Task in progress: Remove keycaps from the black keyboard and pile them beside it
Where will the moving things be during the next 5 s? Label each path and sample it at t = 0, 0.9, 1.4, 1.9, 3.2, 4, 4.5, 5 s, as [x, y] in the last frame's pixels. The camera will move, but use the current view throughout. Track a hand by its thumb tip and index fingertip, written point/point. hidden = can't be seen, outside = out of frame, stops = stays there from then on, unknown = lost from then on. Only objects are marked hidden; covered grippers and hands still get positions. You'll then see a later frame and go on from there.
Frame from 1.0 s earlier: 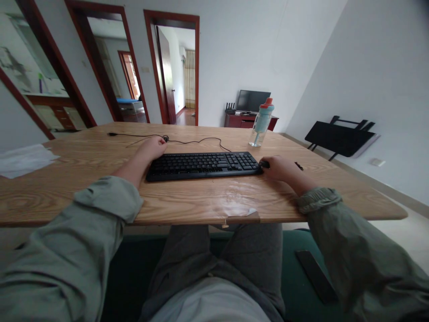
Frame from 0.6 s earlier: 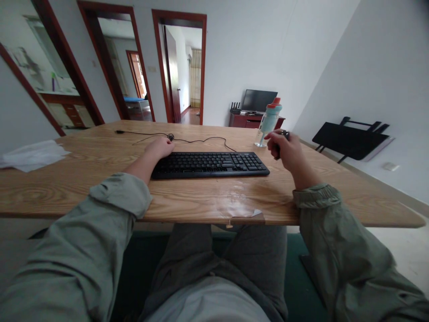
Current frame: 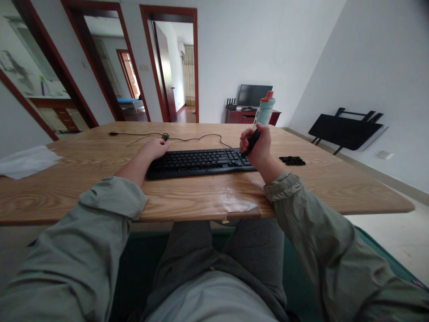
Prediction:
black keycap puller tool: [252, 142] [255, 144] [256, 144] [254, 145] [261, 150] [254, 151] [261, 147] [264, 153]
left hand: [171, 146]/[167, 149] [170, 148]/[167, 150] [171, 149]/[168, 151] [170, 149]/[168, 151] [171, 150]/[169, 152] [172, 152]/[170, 153] [204, 153]/[205, 151] [220, 161]/[220, 160]
right hand: [258, 116]/[247, 136] [263, 117]/[251, 137] [263, 119]/[252, 138] [263, 120]/[251, 139] [272, 127]/[257, 145] [262, 126]/[248, 148] [268, 125]/[255, 143] [267, 131]/[255, 154]

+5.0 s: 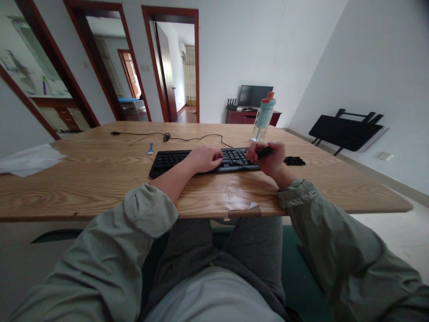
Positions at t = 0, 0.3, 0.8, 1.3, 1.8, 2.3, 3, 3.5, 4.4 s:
black keycap puller tool: [265, 152] [260, 143] [256, 140] [242, 143] [258, 145] [266, 147] [264, 145] [268, 160] [262, 143]
left hand: [221, 160]/[221, 159] [230, 163]/[230, 164] [241, 165]/[238, 166] [236, 165]/[236, 164] [230, 162]/[230, 163] [233, 164]/[236, 159] [235, 166]/[237, 165] stops
right hand: [268, 131]/[256, 153] [267, 119]/[257, 142] [259, 116]/[251, 138] [238, 121]/[235, 142] [256, 128]/[249, 144] [243, 156]/[247, 157] [247, 156]/[247, 156] [250, 167]/[249, 164] [241, 156]/[244, 158]

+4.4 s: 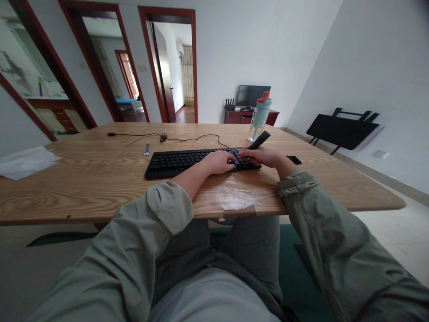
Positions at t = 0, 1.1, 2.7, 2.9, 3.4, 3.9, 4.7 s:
black keycap puller tool: [258, 142] [246, 140] [235, 143] [243, 139] [241, 141] [256, 130] [264, 133]
left hand: [234, 167]/[236, 164] [230, 160]/[231, 160] [229, 160]/[233, 162] [229, 161]/[232, 161] [228, 162]/[231, 162] [228, 161]/[231, 161] [236, 148]/[231, 149]
right hand: [238, 156]/[241, 158] [235, 161]/[238, 159] [230, 164]/[227, 160] [235, 162]/[236, 160] [233, 162]/[234, 161] [237, 152]/[242, 151] [237, 130]/[234, 142]

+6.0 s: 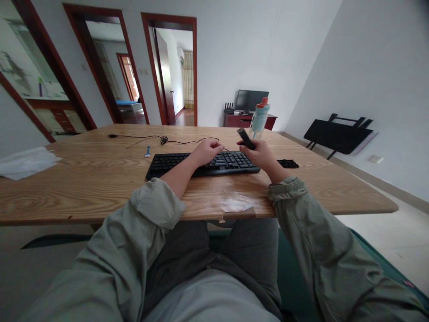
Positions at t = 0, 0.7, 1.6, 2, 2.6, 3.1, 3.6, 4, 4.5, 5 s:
black keycap puller tool: [246, 139] [295, 161] [290, 163] [286, 163] [290, 152] [237, 136] [239, 141] stops
left hand: [222, 146]/[220, 152] [155, 149]/[153, 152] [157, 150]/[153, 151] unknown
right hand: [241, 148]/[237, 146] [292, 169]/[294, 167] [288, 171]/[287, 170] [284, 170]/[283, 167] [286, 158]/[285, 160] [228, 140]/[235, 146] [231, 146]/[235, 151] stops

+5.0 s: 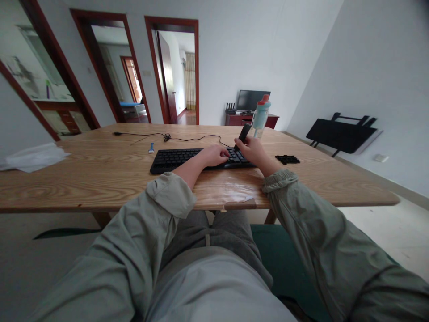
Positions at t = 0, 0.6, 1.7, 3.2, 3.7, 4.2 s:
black keycap puller tool: [243, 135] [246, 136] [249, 145] [245, 135] [240, 133] [241, 133]
right hand: [235, 139]/[238, 146] [236, 140]/[239, 146] [236, 152]/[239, 154] [232, 146]/[233, 148] [230, 145]/[234, 145] [232, 142]/[234, 139]

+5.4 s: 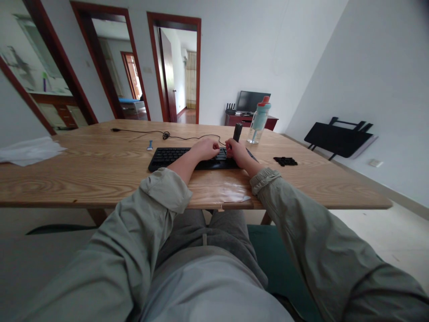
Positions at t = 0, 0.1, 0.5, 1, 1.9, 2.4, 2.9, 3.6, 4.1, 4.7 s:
black keycap puller tool: hidden hidden [234, 133] [229, 134] [304, 128] [310, 135] [316, 143] [294, 150] [311, 145] [314, 143]
left hand: [218, 150]/[219, 153] [219, 150]/[219, 153] [218, 150]/[219, 152] [218, 151]/[219, 154] [208, 147]/[210, 149] [199, 149]/[201, 150] [201, 150]/[202, 151] [201, 150]/[202, 152] [201, 150]/[202, 152] [193, 143]/[194, 145]

